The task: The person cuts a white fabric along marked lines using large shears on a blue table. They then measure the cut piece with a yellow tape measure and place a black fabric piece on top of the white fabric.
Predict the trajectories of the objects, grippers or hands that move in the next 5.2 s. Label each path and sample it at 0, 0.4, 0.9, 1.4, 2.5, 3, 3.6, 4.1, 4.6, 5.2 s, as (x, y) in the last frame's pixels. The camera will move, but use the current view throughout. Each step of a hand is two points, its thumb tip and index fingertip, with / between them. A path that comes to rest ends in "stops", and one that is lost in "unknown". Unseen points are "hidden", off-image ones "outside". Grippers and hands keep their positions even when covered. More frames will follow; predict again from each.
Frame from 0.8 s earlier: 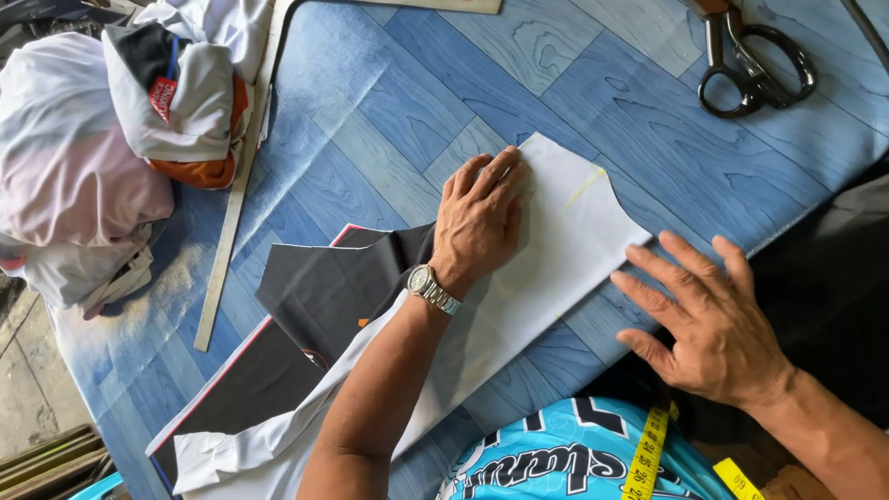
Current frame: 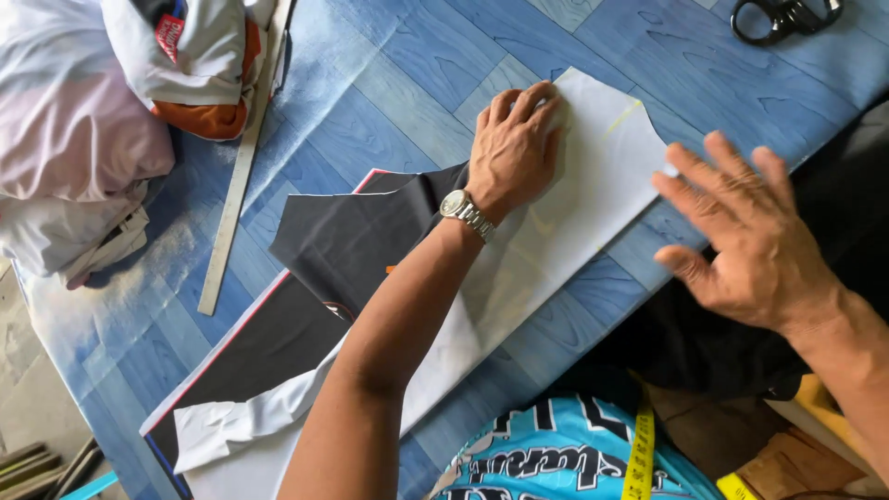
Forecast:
large black shears: (782, 14) (782, 14) outside (796, 298) (660, 375) (655, 373) (646, 363) (638, 348) (624, 331) (623, 325)
white fabric piece: (517, 257) (507, 260) (495, 271) (495, 271) (495, 271) (495, 271) (495, 271) (495, 271) (495, 271) (506, 252)
left hand: (563, 129)/(564, 98) (588, 163)/(595, 109) (597, 158)/(603, 107) (570, 175)/(582, 130) (566, 248)/(584, 168) (567, 250)/(586, 167) (568, 250)/(586, 164) (568, 248)/(584, 161) (567, 246)/(581, 156) (561, 198)/(603, 114)
right hand: (655, 260)/(652, 182) (651, 266)/(633, 190) (746, 6)/outside (806, 336)/(795, 346) (697, 487)/(687, 467) (670, 470)/(677, 476) (663, 463)/(666, 464) (653, 445)/(658, 450) (626, 414)/(638, 424) (631, 411)/(635, 418)

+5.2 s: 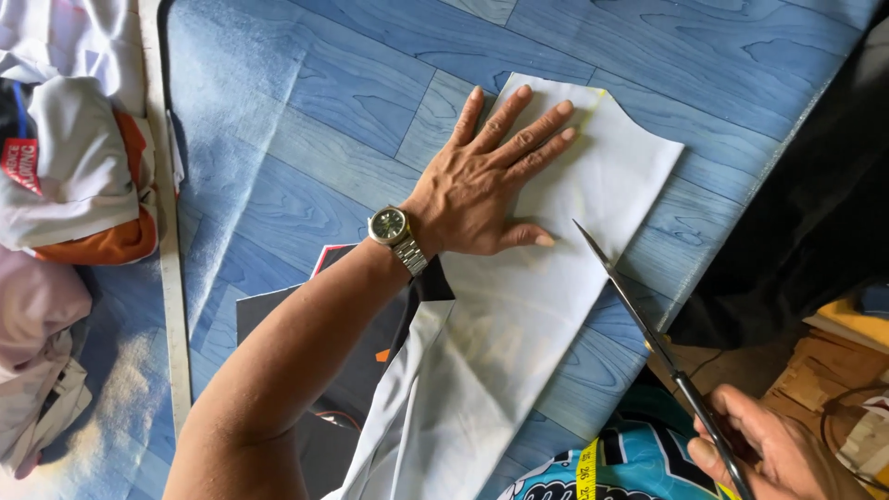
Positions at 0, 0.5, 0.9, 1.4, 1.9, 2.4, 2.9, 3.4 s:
large black shears: (654, 342) (646, 338) (643, 343) (621, 323) (622, 326) (614, 317) (608, 317) (600, 311)
white fabric piece: (507, 312) (506, 312) (507, 317) (502, 315) (505, 323) (514, 354) (531, 376) (536, 384)
left hand: (553, 238)/(572, 128) (539, 231)/(557, 117) (536, 240)/(553, 122) (535, 242)/(543, 126) (545, 256)/(518, 144) (559, 278)/(508, 171) (574, 305)/(513, 205) (569, 307)/(509, 223)
right hand: (691, 435)/(698, 443) (685, 430)/(684, 435) (673, 433)/(677, 436) (652, 418)/(654, 424) (650, 416)/(657, 425) (636, 408)/(654, 417) (644, 410)/(644, 411) (647, 412)/(648, 415)

